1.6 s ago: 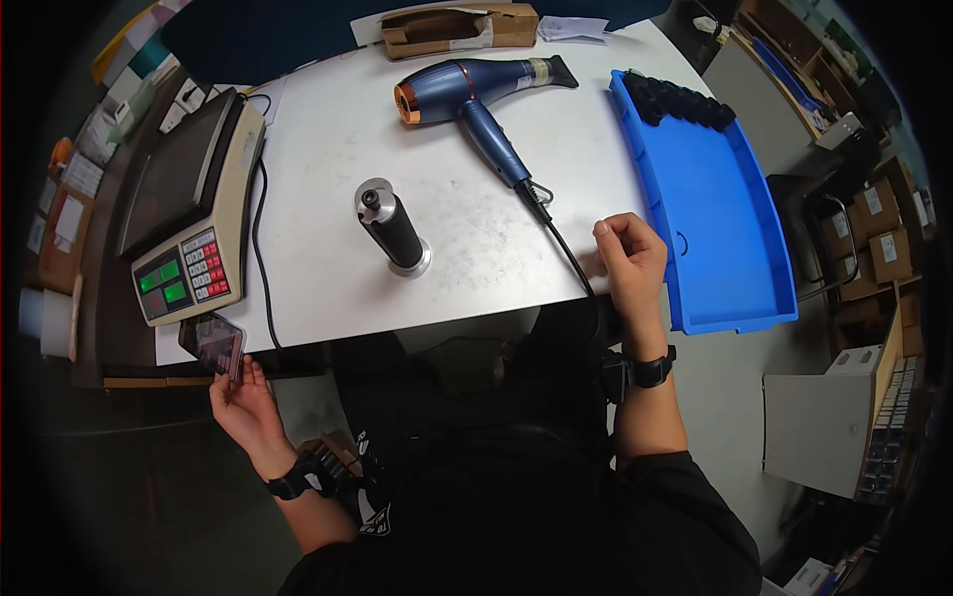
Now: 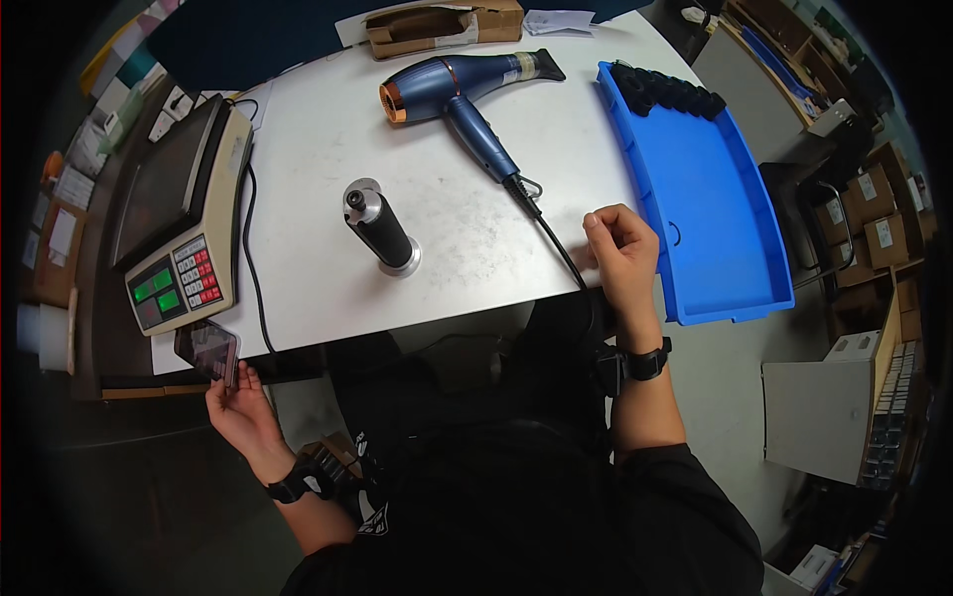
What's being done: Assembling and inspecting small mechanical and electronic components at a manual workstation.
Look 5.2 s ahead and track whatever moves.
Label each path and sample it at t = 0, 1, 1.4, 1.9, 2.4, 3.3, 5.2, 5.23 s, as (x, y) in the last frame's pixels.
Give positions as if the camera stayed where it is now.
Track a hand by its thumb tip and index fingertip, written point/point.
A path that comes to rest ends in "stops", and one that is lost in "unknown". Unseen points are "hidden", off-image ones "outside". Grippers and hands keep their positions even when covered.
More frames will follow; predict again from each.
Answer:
right hand: (587, 216)/(590, 230) (606, 211)/(604, 221) (607, 208)/(604, 218) (608, 206)/(604, 216) (608, 207)/(604, 218) (608, 207)/(604, 218) (608, 173)/(605, 186) (605, 168)/(603, 181)

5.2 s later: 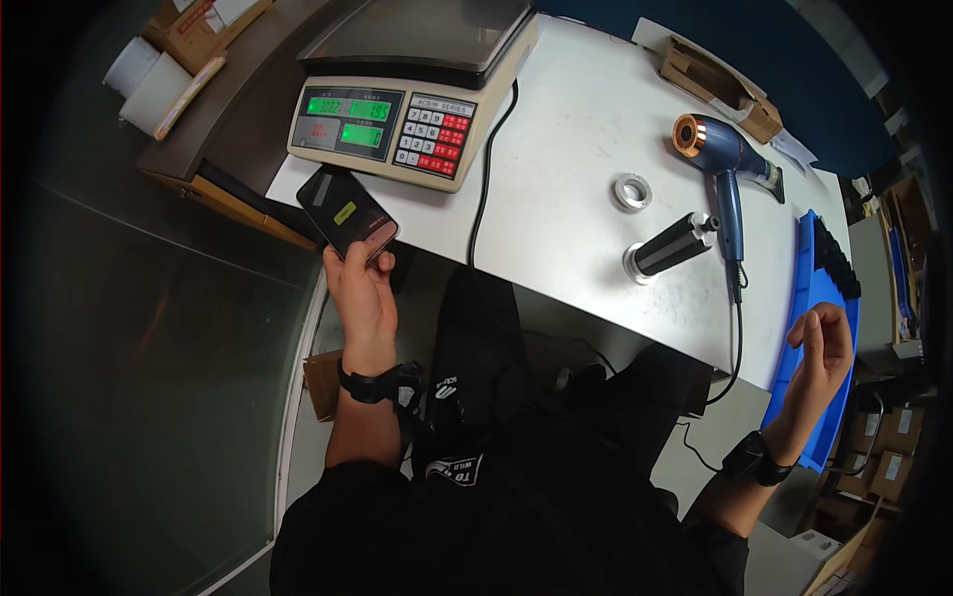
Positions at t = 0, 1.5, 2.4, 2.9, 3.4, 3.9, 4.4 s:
smartphone: (347, 213) (318, 208) (320, 209) (312, 218) (328, 205) (329, 197) (329, 197)
clear plastic sleeve: hidden hidden (700, 75) (711, 79) (745, 159) (769, 284) (771, 274)
left hand: (369, 241)/(354, 231) (331, 234)/(328, 224) (317, 252)/(319, 236) (307, 254)/(312, 233) (304, 224)/(317, 212) (307, 215)/(326, 210) (309, 212)/(327, 208)
right hand: (814, 311)/(806, 317) (721, 106)/(725, 104) (706, 88)/(712, 90) (730, 89)/(734, 82) (879, 213)/(868, 205) (777, 308)/(764, 305) (777, 294)/(766, 291)

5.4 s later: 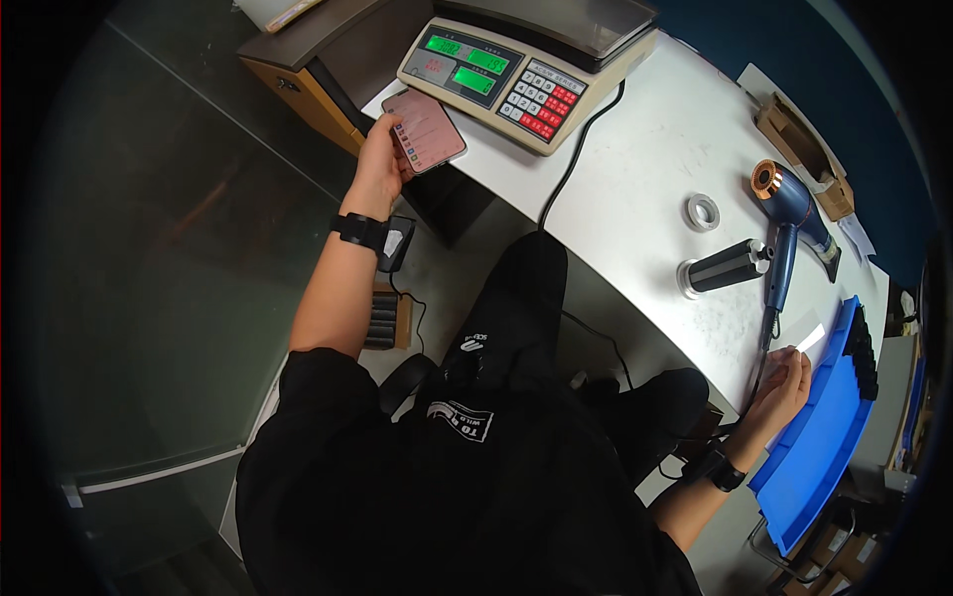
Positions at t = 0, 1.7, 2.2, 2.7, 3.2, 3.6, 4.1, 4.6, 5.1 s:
left hand: (394, 113)/(411, 126) (399, 149)/(427, 149) (398, 144)/(427, 143) (396, 142)/(425, 142) (395, 141)/(423, 138) stops

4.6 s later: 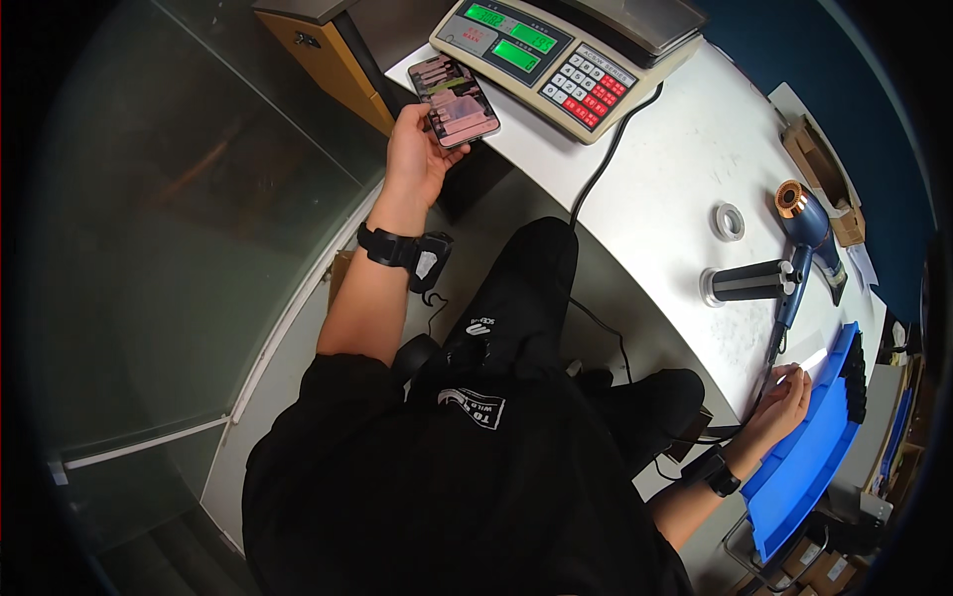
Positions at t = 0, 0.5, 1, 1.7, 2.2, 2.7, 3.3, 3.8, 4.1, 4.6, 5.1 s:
smartphone: (453, 101) (452, 110) (452, 112) (454, 114) (454, 116) (450, 119) (432, 141) (368, 109) (301, 100) (315, 93) (323, 89)
left hand: (423, 104)/(450, 103) (426, 105)/(453, 104) (427, 108)/(451, 105) (425, 110)/(451, 108) (433, 108)/(452, 109) (419, 106)/(450, 105) (395, 132)/(446, 125) (304, 136)/(377, 80) (235, 157)/(308, 67) (274, 135)/(332, 61) (283, 132)/(348, 57)

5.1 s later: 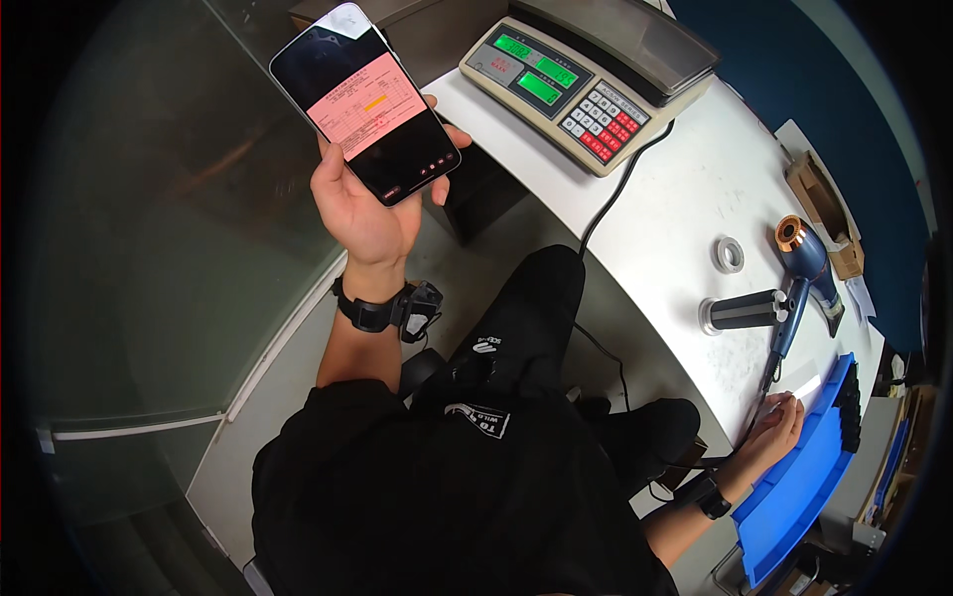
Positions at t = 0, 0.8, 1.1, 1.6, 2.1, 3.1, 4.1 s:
smartphone: (365, 104) (385, 108) (404, 102) (415, 97) (395, 47) (381, 5) hidden
clear plastic sleeve: (800, 381) (801, 382) (800, 382) (800, 380) (797, 379) (792, 381) (704, 398)
left hand: (324, 139)/(390, 77) (390, 139)/(388, 88) (423, 151)/(404, 87) (423, 126)/(420, 85) (368, 40)/(413, 37) (395, 20)/(404, 24) (698, 369)/(696, 378)
right hand: (795, 401)/(789, 396) (795, 402)/(787, 396) (794, 402)/(788, 396) (793, 401)/(787, 394) (792, 398)/(784, 392) (785, 399)/(777, 395) (696, 429)/(691, 423)

